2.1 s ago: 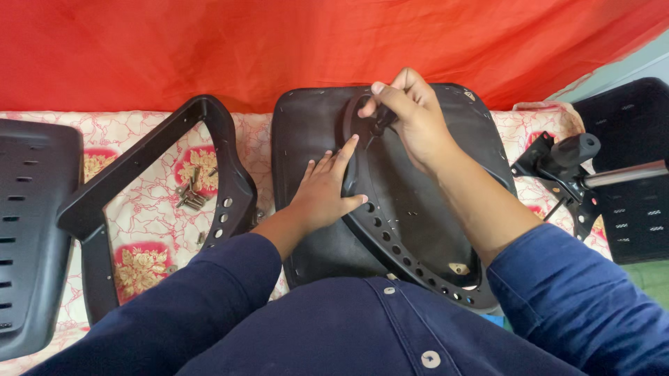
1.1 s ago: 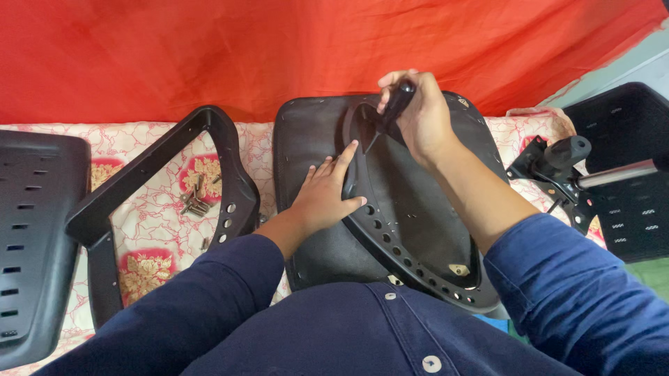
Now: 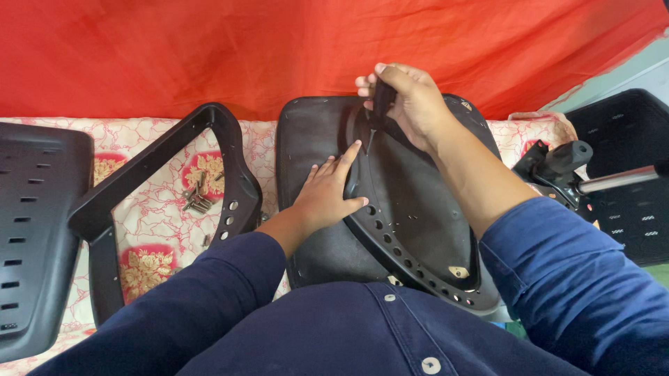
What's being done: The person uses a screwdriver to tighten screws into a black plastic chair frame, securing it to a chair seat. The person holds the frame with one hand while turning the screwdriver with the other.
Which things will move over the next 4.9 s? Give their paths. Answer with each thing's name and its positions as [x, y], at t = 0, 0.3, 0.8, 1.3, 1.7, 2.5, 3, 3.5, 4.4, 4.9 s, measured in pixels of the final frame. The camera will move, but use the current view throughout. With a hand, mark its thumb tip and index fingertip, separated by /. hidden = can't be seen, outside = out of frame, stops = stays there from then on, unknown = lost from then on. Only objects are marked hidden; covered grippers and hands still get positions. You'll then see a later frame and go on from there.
black-handled screwdriver: [378, 113] [378, 119] [382, 112] [370, 113] [371, 115] [385, 113] [382, 112] [388, 115] [383, 127] [379, 114]
right hand: [382, 68]/[379, 82] [371, 77]/[379, 87] [390, 54]/[383, 87] [367, 79]/[368, 86] [358, 80]/[356, 84] [406, 75]/[394, 81] [393, 74]/[378, 73] [383, 90]/[408, 96] [378, 89]/[383, 120] [387, 72]/[381, 88]

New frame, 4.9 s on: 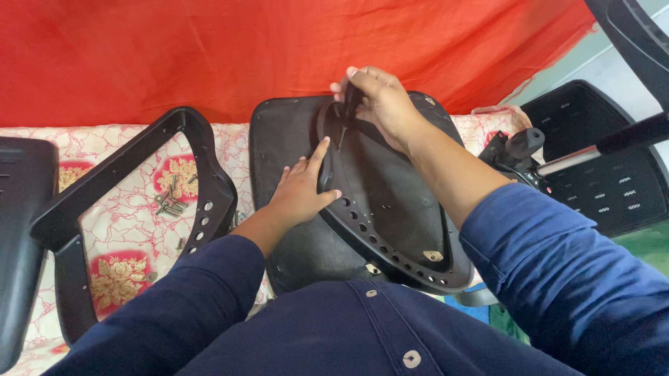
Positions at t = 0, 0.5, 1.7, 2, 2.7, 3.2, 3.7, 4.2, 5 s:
right hand: [352, 69]/[348, 85] [341, 78]/[351, 88] [367, 70]/[372, 85] [348, 79]/[346, 86] [367, 56]/[360, 88] [340, 79]/[339, 91] [343, 61]/[337, 84] [337, 64]/[336, 96] [353, 76]/[352, 99]

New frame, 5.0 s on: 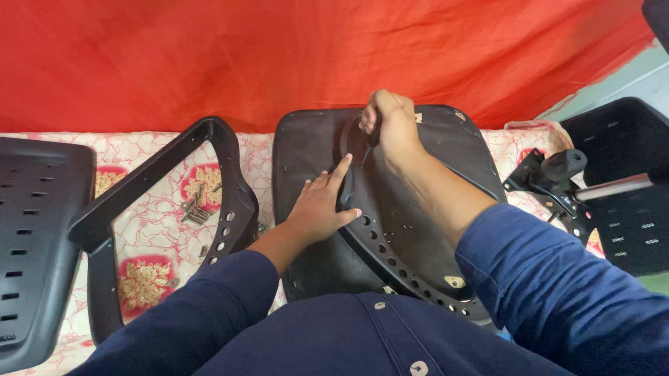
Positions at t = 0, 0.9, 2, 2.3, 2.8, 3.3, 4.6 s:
right hand: [377, 92]/[375, 116] [376, 104]/[365, 110] [378, 99]/[374, 103] [379, 99]/[383, 118] [395, 86]/[390, 111] [405, 90]/[391, 110] [368, 91]/[362, 114]

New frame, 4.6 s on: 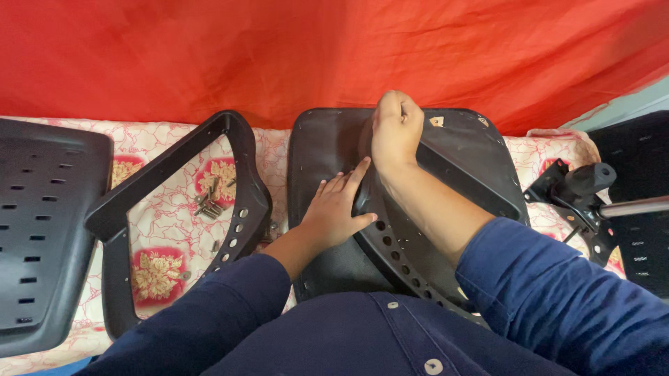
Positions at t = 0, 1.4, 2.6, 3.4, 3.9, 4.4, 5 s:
black-handled screwdriver: hidden [503, 240] [546, 268] [540, 280] [553, 276] [555, 270] [546, 272]
left hand: [374, 221]/[364, 157] [377, 220]/[367, 157] [441, 273]/[439, 254] [439, 278]/[432, 270] [448, 274]/[442, 264] [452, 273]/[448, 265] [448, 282]/[443, 268]
right hand: [390, 95]/[383, 119] [544, 212]/[536, 229] [596, 237]/[590, 264] [585, 244]/[580, 273] [611, 243]/[597, 264] [632, 259]/[599, 257] [611, 258]/[582, 259]

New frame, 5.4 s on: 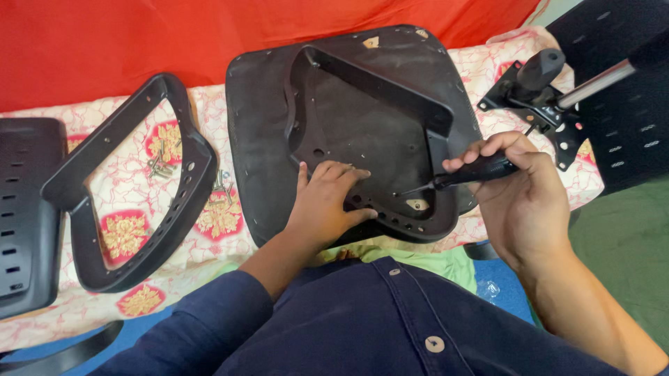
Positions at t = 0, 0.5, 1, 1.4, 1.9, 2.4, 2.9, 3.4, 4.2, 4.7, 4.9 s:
black-handled screwdriver: [462, 175] [432, 183] [415, 175] [416, 174] [416, 173] [414, 177] [411, 183] [412, 182] [410, 168] [420, 165] [417, 166]
left hand: [372, 218]/[366, 176] [369, 227]/[357, 187] [367, 230]/[356, 190] [364, 234]/[362, 200] [365, 238]/[362, 199] [366, 238]/[361, 199] [365, 238]/[362, 200] [365, 236]/[362, 199] stops
right hand: [517, 152]/[490, 153] [474, 164]/[453, 170] [453, 150]/[433, 152] [455, 148]/[435, 150] [453, 147]/[434, 149] [450, 155]/[430, 157] [448, 167]/[428, 166] [448, 162]/[430, 165] [441, 138]/[427, 143] [456, 135]/[440, 138] [454, 135]/[437, 139]

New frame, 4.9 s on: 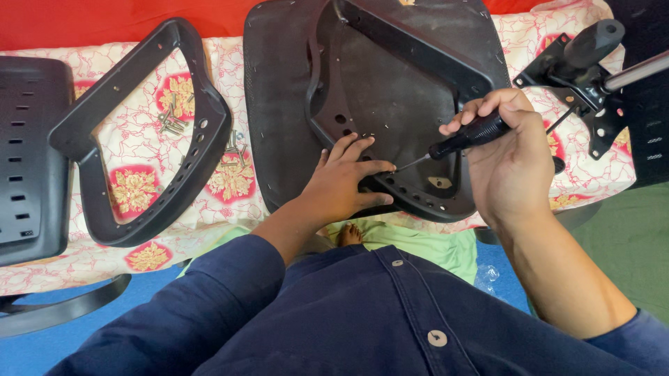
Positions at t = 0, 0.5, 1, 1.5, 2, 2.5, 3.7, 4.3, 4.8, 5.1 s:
black-handled screwdriver: [461, 139] [458, 139] [435, 132] [452, 126] [435, 142] [439, 144] [432, 149] [435, 148] [446, 138] [445, 146]
left hand: [391, 207]/[392, 171] [392, 207]/[391, 171] [368, 173]/[351, 140] [297, 116]/[297, 147] [309, 115]/[304, 155] [313, 124]/[302, 156] [309, 116]/[299, 151] stops
right hand: [510, 107]/[489, 111] [506, 108]/[487, 110] [464, 96]/[460, 100] [506, 79]/[457, 93] [459, 84]/[455, 103] [478, 102]/[465, 107] [444, 95]/[444, 102] [455, 102]/[464, 118] [490, 95]/[451, 107] [464, 100]/[476, 115]

